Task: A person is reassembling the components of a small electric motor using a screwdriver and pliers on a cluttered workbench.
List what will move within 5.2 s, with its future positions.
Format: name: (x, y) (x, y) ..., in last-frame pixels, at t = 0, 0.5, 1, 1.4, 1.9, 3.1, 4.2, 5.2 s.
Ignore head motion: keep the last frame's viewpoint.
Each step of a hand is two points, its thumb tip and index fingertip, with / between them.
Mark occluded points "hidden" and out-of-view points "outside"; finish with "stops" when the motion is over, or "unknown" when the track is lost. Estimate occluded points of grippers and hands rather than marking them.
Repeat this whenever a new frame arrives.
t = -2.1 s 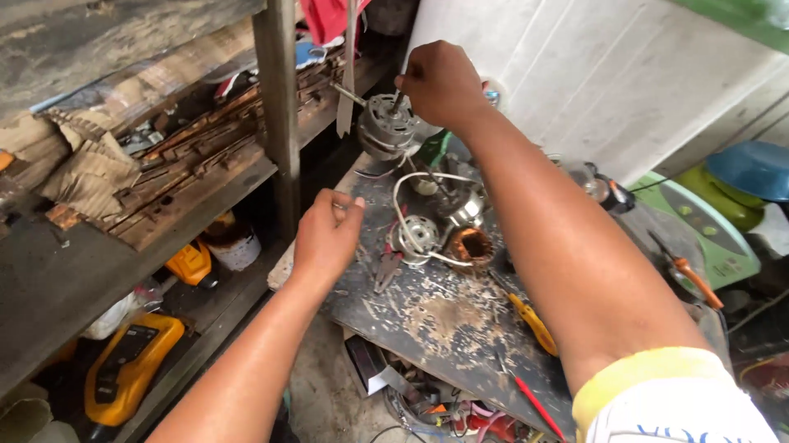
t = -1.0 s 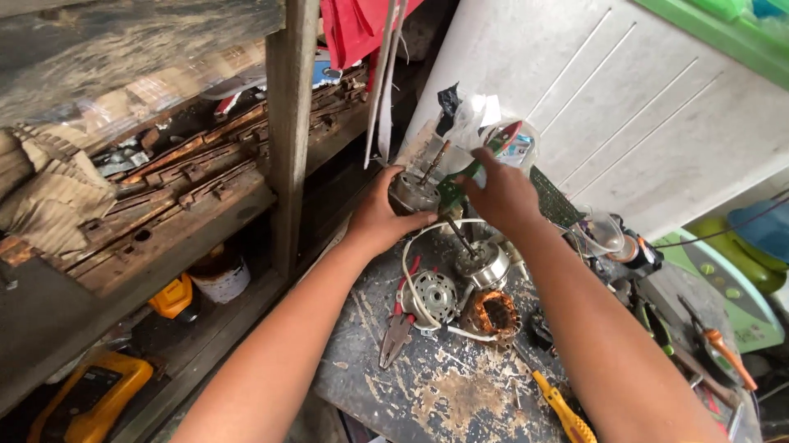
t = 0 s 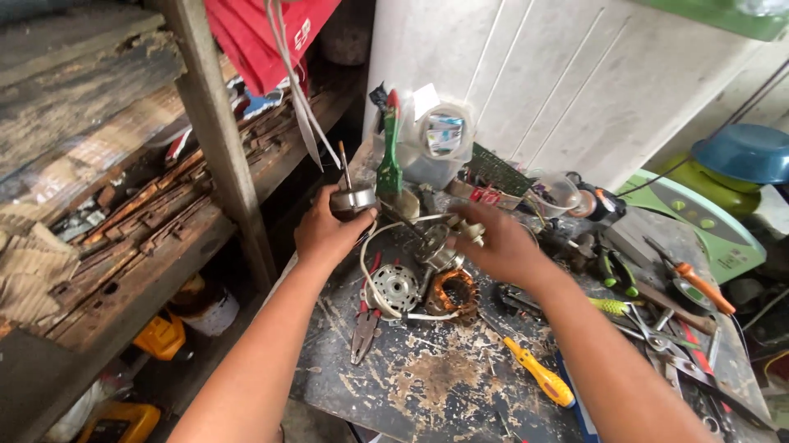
motor housing with rotor and shaft: (438, 244) (445, 246) (443, 252) (458, 280) (482, 220) (497, 341) (431, 303) (383, 297)
copper-wound stator with white cable: (454, 293) (454, 293) (454, 293) (454, 293) (454, 293) (454, 293) (454, 293) (632, 266)
left hand: (376, 214)/(339, 193) (391, 224)/(341, 183) (382, 259)/(336, 233) (396, 310)/(367, 269) (392, 313)/(370, 273) (474, 331)/(495, 321) (409, 295)/(430, 279) (352, 313)/(392, 273)
right hand: (448, 244)/(451, 211) (436, 270)/(450, 223) (438, 279)/(453, 238) (461, 311)/(469, 262) (490, 235)/(500, 189) (590, 365)/(590, 396) (513, 310)/(513, 279) (717, 287)/(691, 219)

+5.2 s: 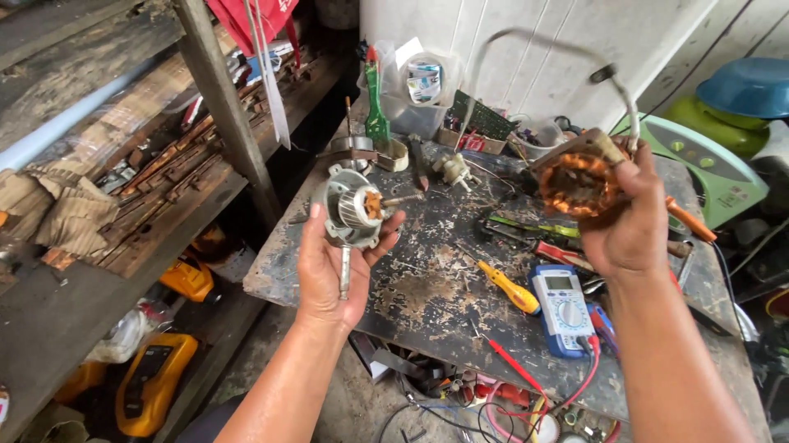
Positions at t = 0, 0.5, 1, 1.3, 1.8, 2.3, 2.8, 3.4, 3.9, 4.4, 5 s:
motor housing with rotor and shaft: (353, 207) (440, 243) (450, 245) (442, 245) (431, 247) (430, 248) (427, 238) (434, 244) (434, 239) (436, 238) (444, 235)
copper-wound stator with white cable: (579, 181) (529, 255) (500, 258) (485, 250) (467, 251) (465, 252) (466, 242) (468, 240) (463, 242) (468, 235) (480, 239)
left hand: (320, 207)/(359, 186) (437, 249)/(433, 220) (462, 261)/(436, 209) (444, 271)/(433, 215) (432, 258)/(429, 219) (435, 258)/(428, 221) (436, 240)/(435, 216) (427, 225)/(455, 224) (415, 233)/(434, 234) (427, 227)/(444, 227) (457, 237)/(444, 212)
right hand: (625, 176)/(619, 127) (592, 232)/(539, 225) (534, 249)/(514, 252) (486, 284)/(501, 266) (475, 282)/(517, 241) (464, 282)/(501, 238) (451, 270)/(509, 227) (451, 263)/(517, 219) (447, 266)/(509, 223) (461, 255)/(511, 219) (464, 263)/(490, 222)

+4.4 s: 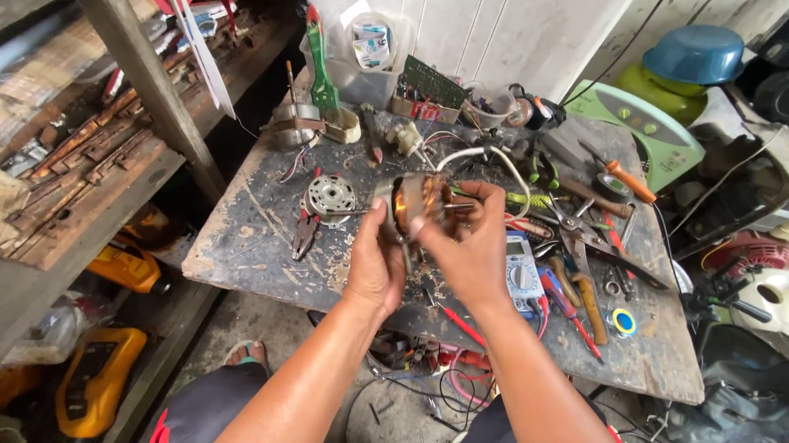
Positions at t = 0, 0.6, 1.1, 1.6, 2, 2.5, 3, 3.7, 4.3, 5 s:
motor housing with rotor and shaft: (390, 209) (395, 206) (404, 204) (408, 209) (410, 213) (408, 211) (409, 208) (399, 210) (392, 210) (385, 207)
copper-wound stator with white cable: (422, 206) (433, 209) (443, 211) (443, 214) (438, 217) (437, 216) (437, 216) (424, 214) (419, 212) (409, 209)
left hand: (379, 199)/(398, 199) (407, 206)/(396, 182) (416, 231)/(400, 168) (421, 246)/(404, 169) (421, 250)/(405, 173) (421, 240)/(406, 174) (420, 233)/(405, 173) (408, 211)/(401, 194) (405, 201)/(391, 192) (397, 201)/(391, 220)
right hand: (415, 225)/(463, 188) (417, 234)/(442, 191) (418, 253)/(453, 183) (420, 267)/(456, 192) (412, 270)/(449, 193) (414, 262)/(443, 196) (408, 263)/(438, 197) (420, 239)/(458, 180) (411, 227)/(445, 181) (410, 215)/(449, 185)

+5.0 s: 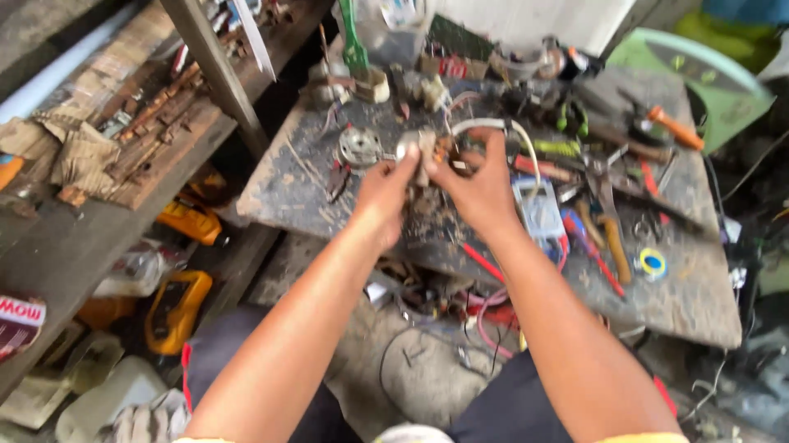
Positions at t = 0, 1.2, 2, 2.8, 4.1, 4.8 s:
motor housing with rotor and shaft: (409, 154) (427, 170) (409, 136) (393, 133) (387, 142) (389, 144)
copper-wound stator with white cable: (432, 155) (429, 168) (434, 131) (418, 134) (409, 142) (408, 144)
perforated silver motor end cap: (359, 146) (359, 146) (341, 154) (481, 196) (458, 153) (449, 166)
left hand: (419, 145)/(416, 168) (404, 151)/(419, 156) (414, 132)/(416, 113) (413, 145)/(394, 111) (407, 143)/(381, 113) (409, 149)/(383, 118)
right hand: (431, 158)/(471, 133) (454, 152)/(447, 152) (361, 191)/(346, 133) (475, 232)/(517, 181) (480, 148)/(480, 137) (501, 161)/(469, 162)

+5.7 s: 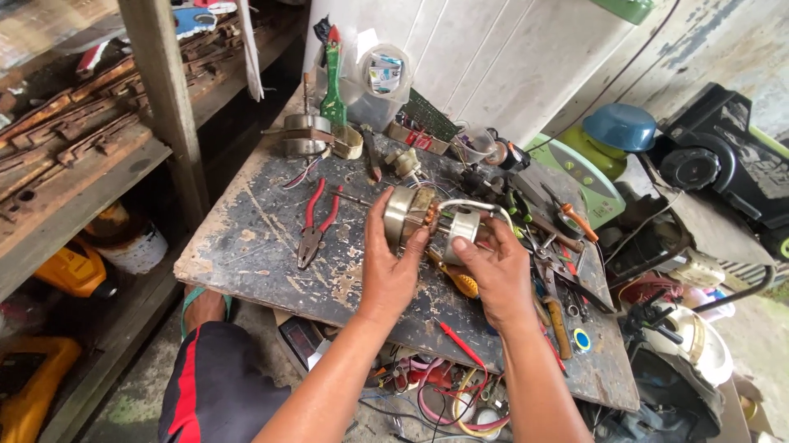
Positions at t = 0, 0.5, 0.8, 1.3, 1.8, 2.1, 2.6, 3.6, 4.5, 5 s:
motor housing with rotor and shaft: (399, 214) (394, 216) (400, 216) (398, 217) (400, 224) (400, 224) (405, 223) (400, 223) (387, 221) (417, 225)
copper-wound stator with white cable: (423, 215) (417, 216) (421, 215) (418, 218) (414, 225) (413, 225) (418, 228) (415, 224) (399, 221) (424, 235)
perforated silver motor end cap: (461, 236) (445, 226) (447, 229) (443, 232) (444, 237) (440, 241) (446, 245) (446, 236) (423, 236) (428, 255)
left hand: (428, 225)/(395, 184) (420, 226)/(396, 187) (424, 228)/(400, 188) (420, 231)/(396, 189) (415, 232)/(404, 200) (410, 228)/(403, 201) (414, 236)/(404, 201) (413, 242)/(400, 201) (415, 237)/(382, 200) (431, 243)/(413, 210)
right hand: (459, 239)/(477, 214) (428, 237)/(462, 205) (426, 257)/(469, 206) (423, 265)/(468, 212) (412, 256)/(453, 202) (410, 263)/(450, 204) (419, 266)/(459, 207) (415, 247)/(452, 206) (413, 274)/(437, 205) (473, 209)/(424, 209)

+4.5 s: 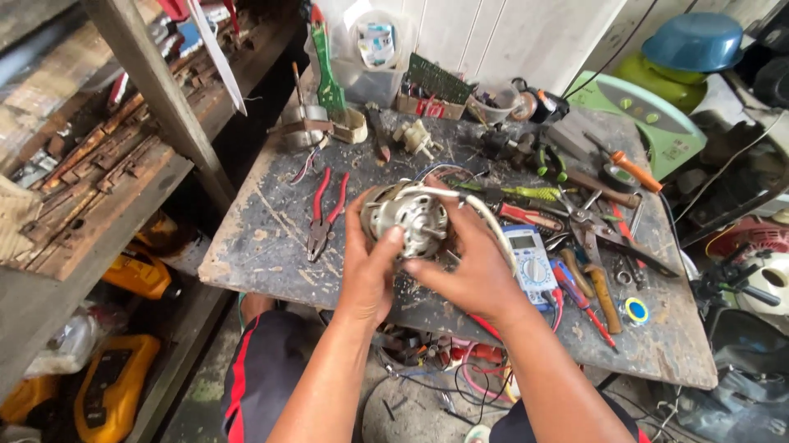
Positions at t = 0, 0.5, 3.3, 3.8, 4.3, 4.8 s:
motor housing with rotor and shaft: (375, 213) (410, 213) hidden (348, 205) (375, 195) (380, 221)
copper-wound stator with white cable: (388, 212) (419, 224) hidden (360, 212) (387, 204) (392, 229)
perforated silver motor end cap: (415, 225) (425, 244) hidden (383, 221) (406, 212) (406, 237)
left hand: (402, 229)/(373, 190) (422, 232)/(407, 197) unknown
right hand: (407, 267)/(428, 189) (468, 189)/(421, 194) (418, 398)/(423, 396) (441, 421)/(425, 417) (554, 327)/(543, 320) (482, 272)/(479, 265)

